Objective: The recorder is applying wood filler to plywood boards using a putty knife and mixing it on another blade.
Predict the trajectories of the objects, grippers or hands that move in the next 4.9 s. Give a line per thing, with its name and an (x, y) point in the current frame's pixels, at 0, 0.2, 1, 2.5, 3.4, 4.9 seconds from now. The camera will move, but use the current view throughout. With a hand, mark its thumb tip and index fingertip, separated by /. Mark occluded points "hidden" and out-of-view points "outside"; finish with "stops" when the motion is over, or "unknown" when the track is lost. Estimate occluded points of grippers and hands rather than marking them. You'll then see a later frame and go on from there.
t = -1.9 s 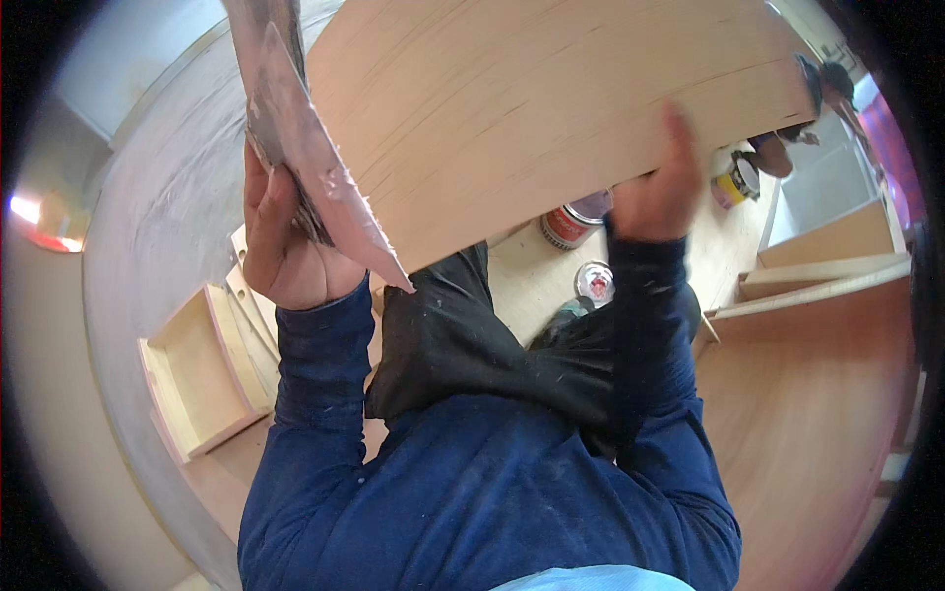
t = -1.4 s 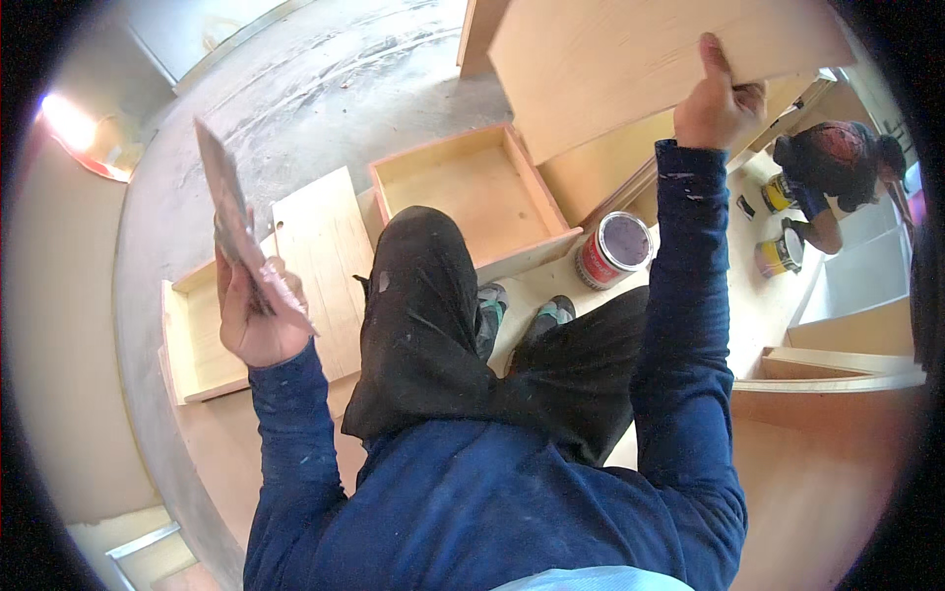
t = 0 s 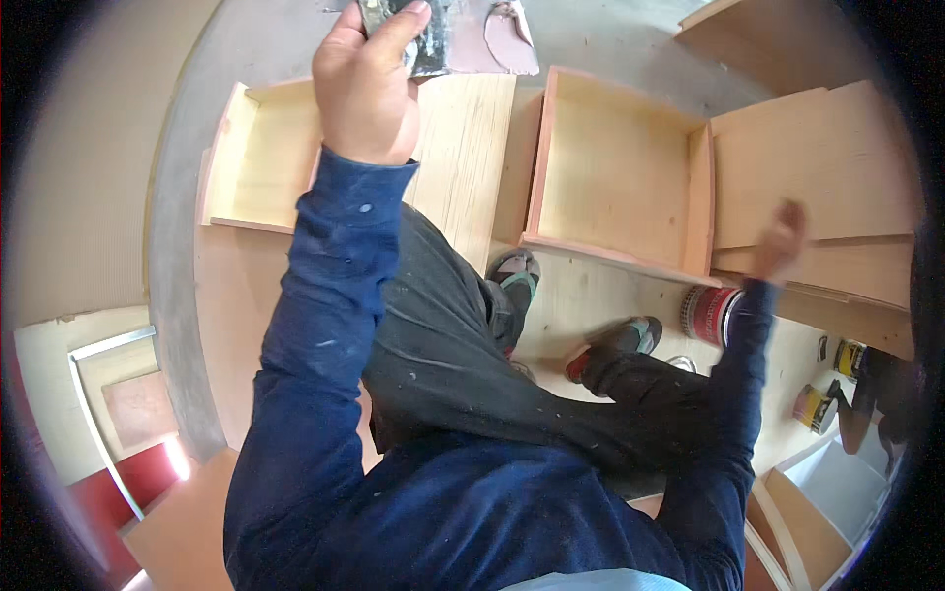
plywood board with hinge holes: (458, 165) (458, 165) (440, 150) (687, 299) (723, 300) (723, 300)
wide metal blade with pink filler: (450, 33) (460, 48) (392, 32) (573, 51) (692, 271) (732, 270)
gray metal putty scraper: hidden hidden hidden hidden (714, 195) (772, 324)
left hand: outside (424, 18)/outside (360, 15)/outside (548, 73)/(544, 36) (687, 255)/(701, 221) (721, 258)/(726, 213)
right hand: (808, 261)/(818, 245) (526, 254)/(522, 236) (449, 247)/(468, 251) (766, 313)/(752, 297) (842, 306)/(830, 301) (765, 367)/(764, 318)

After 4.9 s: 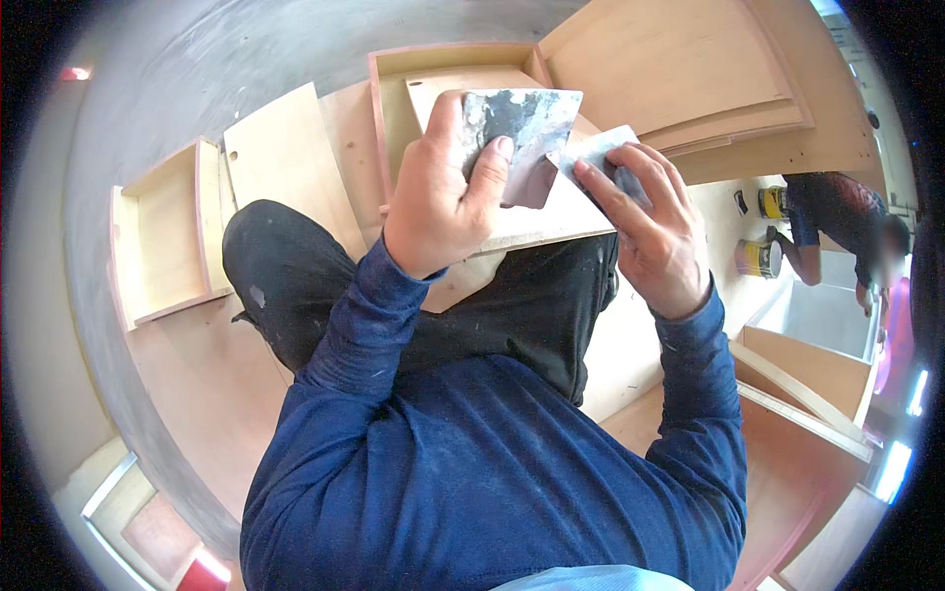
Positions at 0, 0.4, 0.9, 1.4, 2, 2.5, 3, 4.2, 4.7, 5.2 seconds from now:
plywood board with hinge holes: (532, 170) (532, 170) (496, 136) (499, 132) (492, 120) (490, 120) (488, 120) (505, 125) stops
wide metal blade with pink filler: (517, 140) (415, 103) (411, 135) stops
gray metal putty scraper: (602, 170) (551, 211) (507, 198) (509, 214) (500, 197) (495, 199) (493, 197) (516, 215) stops
left hand: (499, 136)/(485, 98) (386, 106)/(371, 80) (381, 152)/(394, 132) (391, 149)/(403, 131) (394, 149)/(410, 133) stops
right hand: (624, 212)/(583, 167) (583, 246)/(530, 228) (544, 234)/(498, 231) (553, 246)/(513, 245) (547, 223)/(494, 221) (541, 226)/(491, 227) (543, 217)/(491, 221) (549, 238)/(510, 226) stops

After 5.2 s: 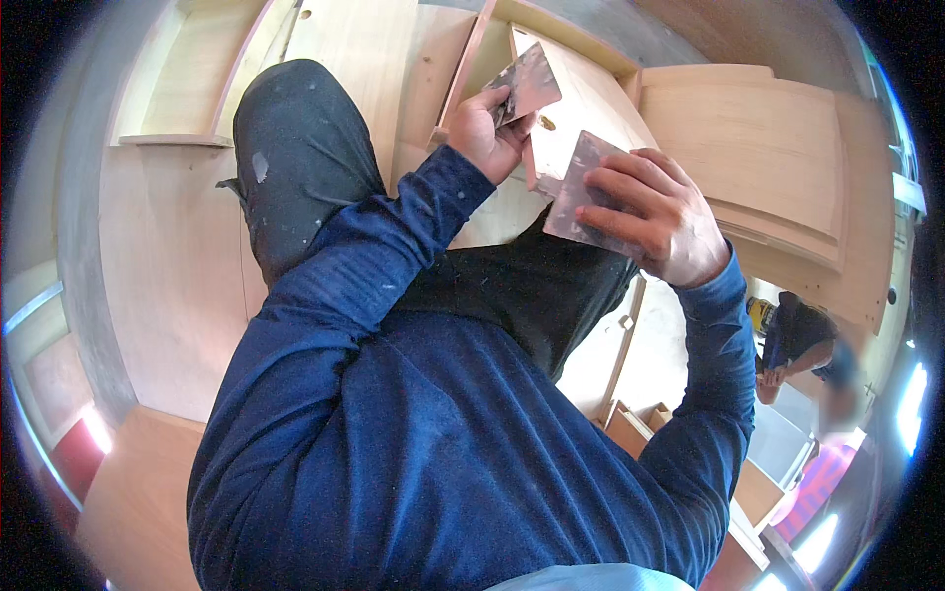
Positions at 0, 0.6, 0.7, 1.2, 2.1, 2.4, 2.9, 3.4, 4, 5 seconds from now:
plywood board with hinge holes: (595, 115) (635, 152) (635, 152) (635, 152) (635, 152) (635, 152) (635, 152) (614, 151) stops
wide metal blade with pink filler: (521, 86) (575, 98) (575, 99) (519, 43) (587, 99) (597, 122) (609, 91) (544, 79) stops
gray metal putty scraper: (595, 195) (673, 180) (638, 175) (596, 219) (708, 259) (644, 225) (625, 248) (594, 254) stops
left hand: (499, 84)/(518, 82) (544, 79)/(553, 61) (546, 83)/(555, 61) (454, 17)/outside (555, 79)/(571, 59) (571, 115)/(574, 77) (575, 89)/(571, 51) (526, 72)/(523, 47) stops
right hand: (615, 236)/(588, 207) (669, 191)/(676, 152) (647, 188)/(638, 141) (611, 270)/(586, 236) (687, 265)/(730, 222) (641, 259)/(646, 216) (622, 300)/(624, 234) (586, 299)/(590, 236) (590, 296)/(594, 228) (585, 291)/(588, 226)

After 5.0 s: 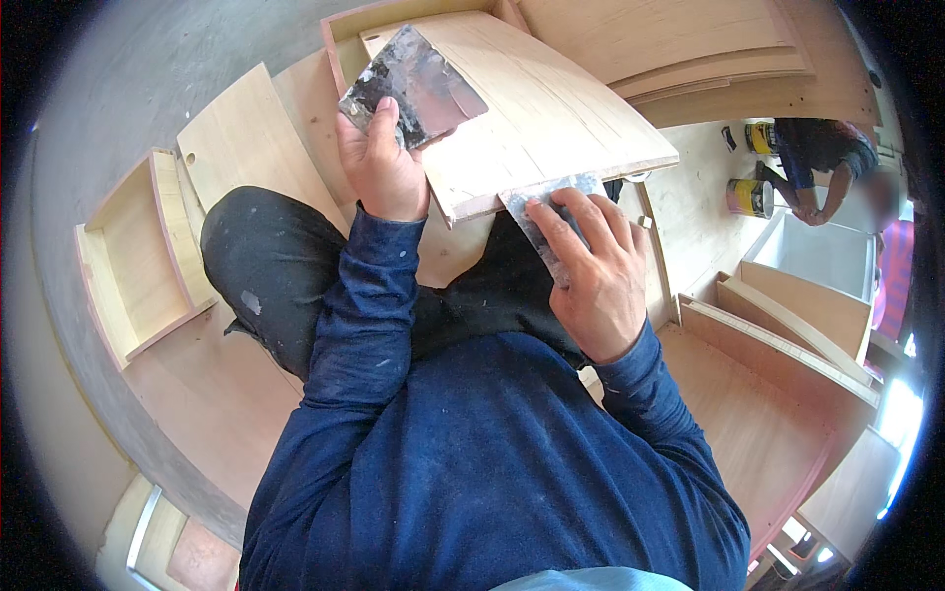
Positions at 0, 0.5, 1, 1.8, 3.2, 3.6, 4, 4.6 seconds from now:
wide metal blade with pink filler: (413, 90) (413, 91) (410, 92) (407, 93) (399, 97) stops
gray metal putty scraper: (555, 222) (548, 224) (586, 214) (591, 207) (643, 193) (647, 197) (658, 183) (666, 180)
right hand: (575, 262)/(539, 208) (564, 266)/(530, 210) (607, 255)/(572, 204) (607, 249)/(578, 196) (661, 228)/(637, 184) (667, 229)/(641, 188) (672, 216)/(653, 175) (685, 211)/(666, 174)

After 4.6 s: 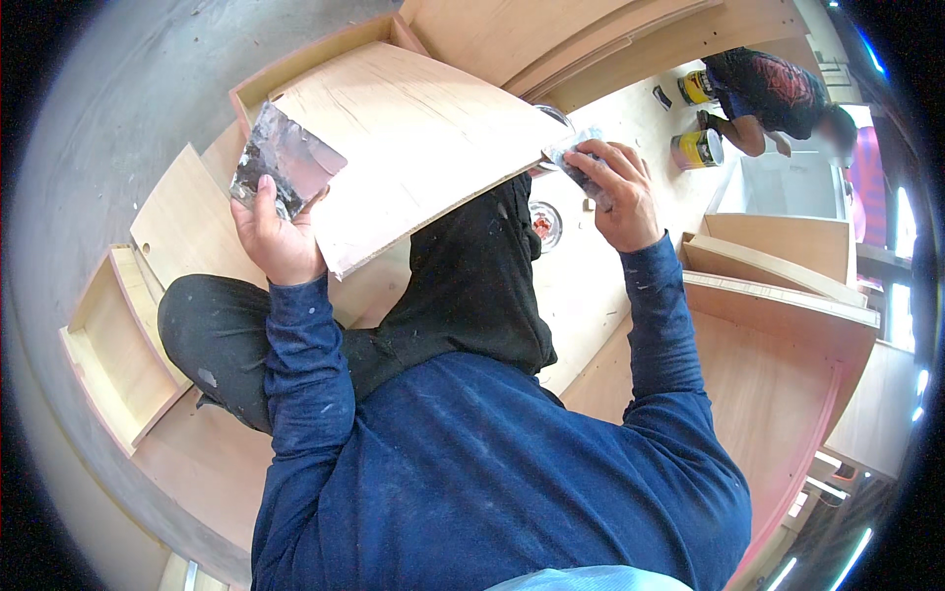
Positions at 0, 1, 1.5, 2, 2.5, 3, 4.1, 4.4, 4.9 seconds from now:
wide metal blade with pink filler: (286, 163) (446, 215) (452, 216) (379, 188) (196, 258) (191, 269) (193, 279) (213, 276) (407, 276)
gray metal putty scraper: (579, 163) (538, 275) (584, 232) (518, 266) (541, 191) (531, 188) (542, 182) (547, 174) (547, 175)
left hand: (264, 179)/(254, 160) (389, 212)/(375, 176) (427, 228)/(399, 187) (355, 236)/(304, 200) (171, 277)/(141, 245) (172, 291)/(141, 259) (176, 295)/(151, 265) (195, 293)/(170, 258) (384, 284)/(355, 229)
right hand: (608, 188)/(576, 156) (548, 284)/(565, 241) (588, 265)/(568, 238) (536, 303)/(512, 283) (542, 231)/(531, 199) (531, 227)/(519, 194) (536, 218)/(530, 189) (539, 210)/(536, 183) (541, 211)/(537, 183)

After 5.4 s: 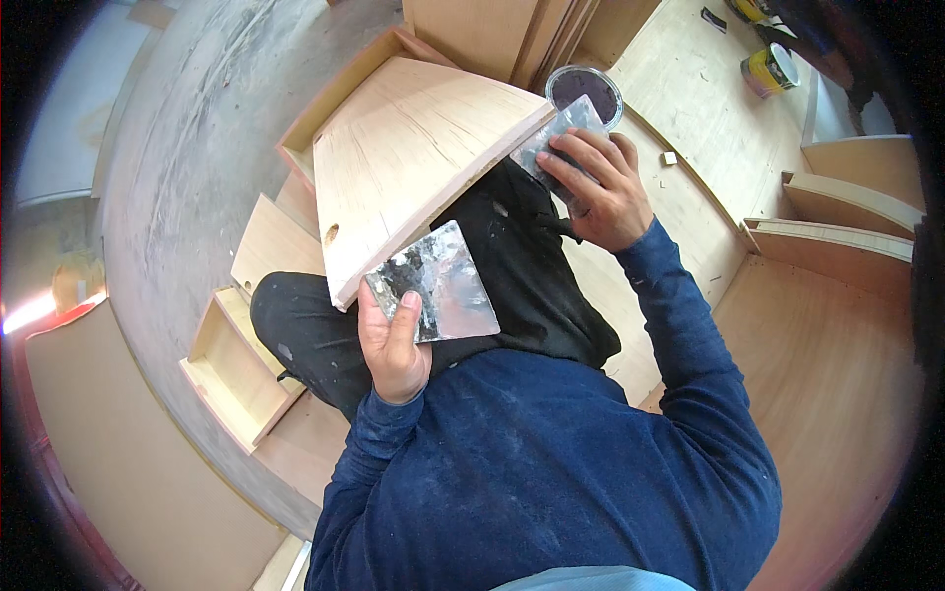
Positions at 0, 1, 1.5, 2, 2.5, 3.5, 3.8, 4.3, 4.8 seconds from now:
wide metal blade with pink filler: (436, 285) (432, 283) (444, 284) (441, 287) (444, 292) (443, 295) (437, 295) (447, 269) (425, 264)
gray metal putty scraper: (561, 146) (574, 136) (549, 151) (548, 164) (531, 182) (518, 189) (519, 197) (531, 273) (537, 230)
left hand: (414, 296)/(384, 250) (412, 295)/(382, 250) (425, 297)/(392, 250) (422, 299)/(394, 252) (422, 299)/(406, 260) (419, 302)/(404, 262) (415, 300)/(399, 262) (425, 283)/(402, 239) (411, 284)/(375, 252)
right hand: (575, 183)/(544, 158) (582, 173)/(553, 146) (564, 189)/(530, 163) (560, 198)/(530, 176) (544, 214)/(507, 189) (544, 227)/(496, 198) (542, 234)/(494, 203) (558, 285)/(517, 261) (574, 265)/(525, 239)

